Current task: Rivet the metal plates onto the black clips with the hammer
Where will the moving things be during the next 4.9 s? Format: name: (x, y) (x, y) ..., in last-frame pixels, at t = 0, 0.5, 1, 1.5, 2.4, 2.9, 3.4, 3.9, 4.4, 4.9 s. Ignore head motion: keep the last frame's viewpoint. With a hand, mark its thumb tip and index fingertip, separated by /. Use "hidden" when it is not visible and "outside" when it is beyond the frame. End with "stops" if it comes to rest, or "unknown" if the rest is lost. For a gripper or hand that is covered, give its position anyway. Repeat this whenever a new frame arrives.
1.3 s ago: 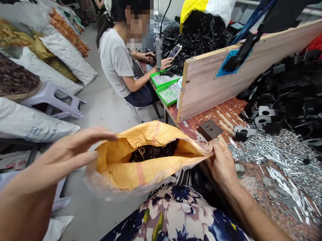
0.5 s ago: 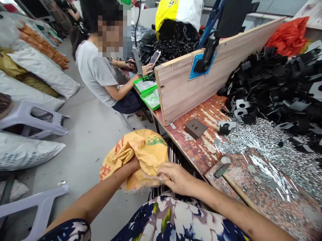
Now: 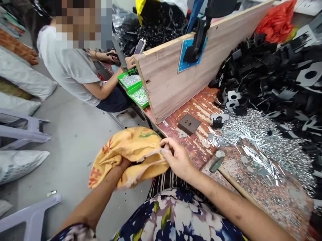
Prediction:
yellow woven sack: (131, 157) (131, 164) (123, 162) (122, 166) (149, 165) stops
brown block with holes: (189, 124) (189, 124) (186, 125) (183, 128) (180, 128) stops
black plate with round hole: (219, 120) (219, 120) (219, 120) (219, 120) (189, 143) (197, 156) (206, 172) (217, 191) (240, 196) (215, 186)
small black clip: hidden hidden hidden hidden hidden hidden outside outside outside (243, 225)
right hand: (164, 153)/(161, 149) (179, 145)/(177, 145) (186, 136)/(190, 121) (183, 138)/(185, 120) (215, 162)/(212, 155) outside outside outside outside/(281, 236) (256, 224)/(240, 208)

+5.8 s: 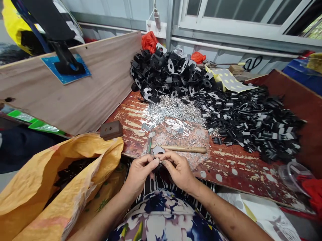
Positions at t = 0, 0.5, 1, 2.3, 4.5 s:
wooden-handled hammer: (175, 149) (175, 149) (175, 149) (172, 151) (184, 157)
black plate with round hole: (158, 152) (154, 156) (147, 154) (135, 175) hidden
small black clip: (156, 163) (149, 163) (139, 163) hidden hidden
left hand: (160, 159)/(153, 169) (151, 161)/(146, 169) (137, 156)/(140, 158) (127, 163)/(133, 162) unknown
right hand: (164, 159)/(159, 158) (168, 125)/(165, 126) (162, 133)/(158, 134) (173, 152)/(176, 151) (207, 105)/(200, 105)

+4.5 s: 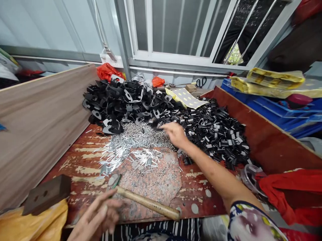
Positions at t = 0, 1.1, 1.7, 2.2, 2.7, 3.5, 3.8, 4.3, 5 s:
black plate with round hole: (157, 127) (136, 199) (130, 202) (131, 203) (132, 201) (134, 197) (135, 188) (132, 196) (124, 200)
small black clip: hidden (145, 186) (129, 212) (129, 215) (129, 215) (132, 210) (133, 199) (127, 210) (116, 212)
right hand: (167, 131)/(161, 131) (145, 184)/(140, 186) (138, 203)/(129, 207) (136, 213)/(127, 214) (162, 153)/(156, 153) (161, 157)/(163, 157) (148, 183)/(152, 183) (141, 199)/(145, 202) (146, 164)/(143, 170)

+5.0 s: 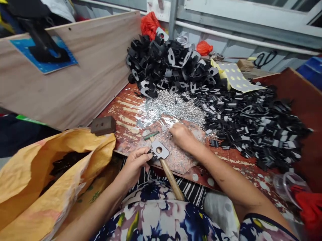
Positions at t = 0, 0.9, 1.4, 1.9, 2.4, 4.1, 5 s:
wooden-handled hammer: (165, 166) (165, 166) (165, 166) (160, 157) (141, 159) (175, 148) (175, 148)
black plate with round hole: (159, 150) (150, 146) (149, 147) (128, 172) (130, 163) hidden hidden
black plate with round hole: hidden hidden hidden hidden hidden (172, 90) (138, 138)
small black clip: (152, 155) (143, 159) hidden hidden hidden hidden hidden
left hand: (153, 156)/(149, 162) (145, 147)/(146, 153) (145, 151)/(142, 157) (120, 159)/(127, 159) (126, 151)/(128, 161) (109, 164)/(112, 161) (141, 144)/(140, 143)
right hand: (174, 132)/(170, 136) (147, 159)/(148, 161) (142, 161)/(141, 162) (165, 162)/(167, 161) (163, 166)/(152, 152) (174, 94)/(173, 85) (215, 117)/(210, 115)

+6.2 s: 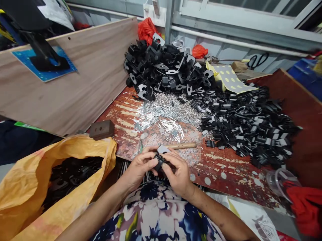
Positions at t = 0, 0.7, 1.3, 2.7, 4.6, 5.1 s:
black plate with round hole: (162, 153) (158, 148) (151, 151) (140, 149) hidden hidden
small black clip: (159, 161) (154, 155) (145, 156) (133, 157) hidden hidden
left hand: (160, 161)/(161, 164) (160, 155)/(155, 162) (149, 157)/(143, 164) (136, 161)/(136, 159) unknown
right hand: (163, 163)/(156, 157) (174, 143)/(170, 147) (161, 128)/(156, 130) (140, 160)/(137, 165) (169, 132)/(167, 135) (188, 92)/(190, 90)

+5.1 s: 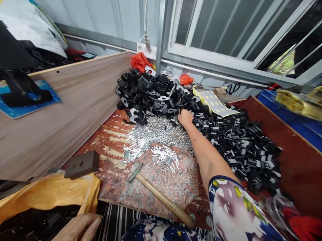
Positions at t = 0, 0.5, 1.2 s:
black plate with round hole: (181, 111) (188, 123) (164, 201)
right hand: (180, 115)/(181, 113) (189, 132)/(186, 130) (210, 174)/(204, 166)

